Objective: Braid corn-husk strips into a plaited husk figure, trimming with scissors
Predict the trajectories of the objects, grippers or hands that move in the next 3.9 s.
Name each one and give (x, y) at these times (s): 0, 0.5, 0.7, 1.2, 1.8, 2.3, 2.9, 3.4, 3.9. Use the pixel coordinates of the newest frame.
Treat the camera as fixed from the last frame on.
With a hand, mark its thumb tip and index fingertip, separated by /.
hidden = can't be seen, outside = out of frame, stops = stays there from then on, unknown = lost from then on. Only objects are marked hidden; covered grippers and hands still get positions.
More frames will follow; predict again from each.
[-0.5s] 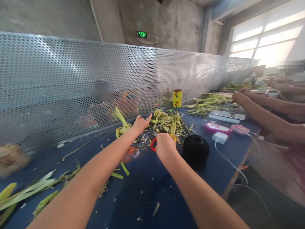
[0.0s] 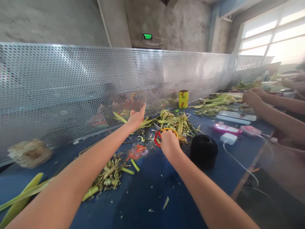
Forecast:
red and yellow handled scissors: (159, 135) (159, 138) (153, 141) (159, 144) (162, 135) (149, 135) (145, 140) (147, 140) hidden
pale green corn husk with stalk: (141, 125) (149, 124) (152, 126) (153, 124) (147, 124) (136, 126) (130, 129) (125, 127) (111, 131)
left hand: (142, 120)/(145, 105) (149, 118)/(152, 105) (150, 123)/(154, 111) (150, 127)/(154, 115) (143, 126)/(142, 110) (135, 129)/(125, 118) (127, 129)/(118, 119) (127, 123)/(121, 118) (119, 128)/(115, 123)
right hand: (166, 139)/(164, 138) (166, 142)/(163, 140) (161, 144)/(159, 143) (166, 147)/(162, 146) (169, 138)/(166, 138) (155, 137)/(154, 136) (147, 142)/(148, 139) (147, 143)/(147, 139) unknown

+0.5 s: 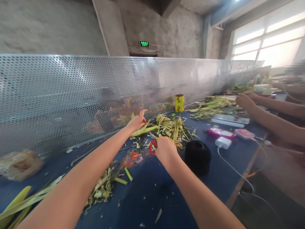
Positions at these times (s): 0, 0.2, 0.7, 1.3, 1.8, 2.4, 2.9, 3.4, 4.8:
red and yellow handled scissors: (154, 144) (148, 148) (154, 151) (157, 141) (144, 141) (141, 146) (143, 146) hidden hidden
pale green corn husk with stalk: (141, 131) (144, 133) (146, 132) (140, 131) (128, 133) (123, 136) (118, 135) (103, 140) (113, 139)
left hand: (144, 124)/(147, 111) (145, 129)/(150, 117) (146, 133)/(149, 120) (139, 132)/(137, 116) (130, 135)/(121, 124) (123, 136)/(114, 125) (123, 129)/(116, 124) (114, 134)/(111, 130) (107, 134)/(109, 135)
right hand: (161, 148)/(158, 146) (156, 151)/(153, 149) (160, 154)/(157, 153) (164, 145)/(161, 144) (150, 143)/(149, 142) (143, 148)/(144, 145) (143, 149)/(143, 145) unknown

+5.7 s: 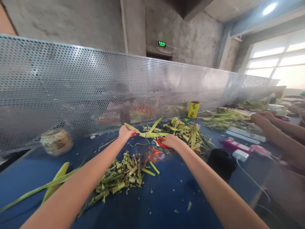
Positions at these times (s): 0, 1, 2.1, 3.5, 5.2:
red and yellow handled scissors: (162, 141) (158, 150) (157, 147) (154, 145) (155, 143)
pale green corn husk with stalk: (149, 134) (154, 129) (160, 136) (157, 133) hidden
left hand: (137, 130)/(134, 126) (154, 123)/(148, 116) (167, 142)/(160, 154) (170, 152)/(157, 156) (164, 149)/(149, 147)
right hand: (162, 143)/(164, 143) (162, 138)/(153, 158) (153, 141)/(144, 152) (148, 138)/(143, 144) unknown

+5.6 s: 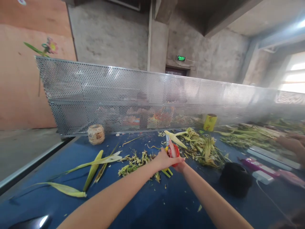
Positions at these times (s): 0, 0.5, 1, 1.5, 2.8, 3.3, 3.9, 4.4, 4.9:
red and yellow handled scissors: (173, 149) (174, 155) (173, 154) (179, 148) (168, 147) (175, 146) (193, 154) (199, 159) (193, 156)
pale green corn husk with stalk: (174, 138) (173, 139) (175, 138) (173, 134) (179, 129) (182, 133) (193, 140) (192, 140) (177, 136)
left hand: (181, 159)/(167, 152) (162, 139)/(162, 130) (167, 136)/(167, 133) (164, 135)/(166, 133) (178, 151)/(171, 146) (184, 158)/(164, 145) (209, 164)/(180, 147) (190, 160)/(174, 146) (171, 143)/(157, 128)
right hand: (168, 141)/(164, 149) (173, 140)/(169, 155) (174, 140)/(169, 155) (174, 136)/(174, 152) (160, 142)/(163, 151) (167, 148)/(167, 151) (198, 145)/(177, 152) (205, 147)/(190, 157) (203, 145)/(191, 160)

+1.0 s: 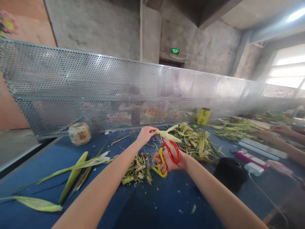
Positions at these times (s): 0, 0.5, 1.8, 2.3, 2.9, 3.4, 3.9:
red and yellow handled scissors: (165, 153) (171, 146) (159, 145) (167, 145) (186, 152) (193, 157) (186, 154)
pale green corn husk with stalk: (168, 135) (165, 131) (171, 125) (175, 130) (187, 137) (186, 136) (169, 133)
left hand: (158, 133)/(159, 130) (156, 132)/(157, 130) (170, 151)/(163, 145) (177, 157)/(155, 143) (204, 163)/(173, 145) (183, 159)/(166, 143) (163, 141)/(147, 125)
right hand: (166, 137)/(160, 155) (166, 133)/(166, 151) (150, 141)/(154, 150) (158, 148)/(158, 150) (192, 142)/(169, 151) (198, 144)/(183, 156) (197, 142)/(184, 159)

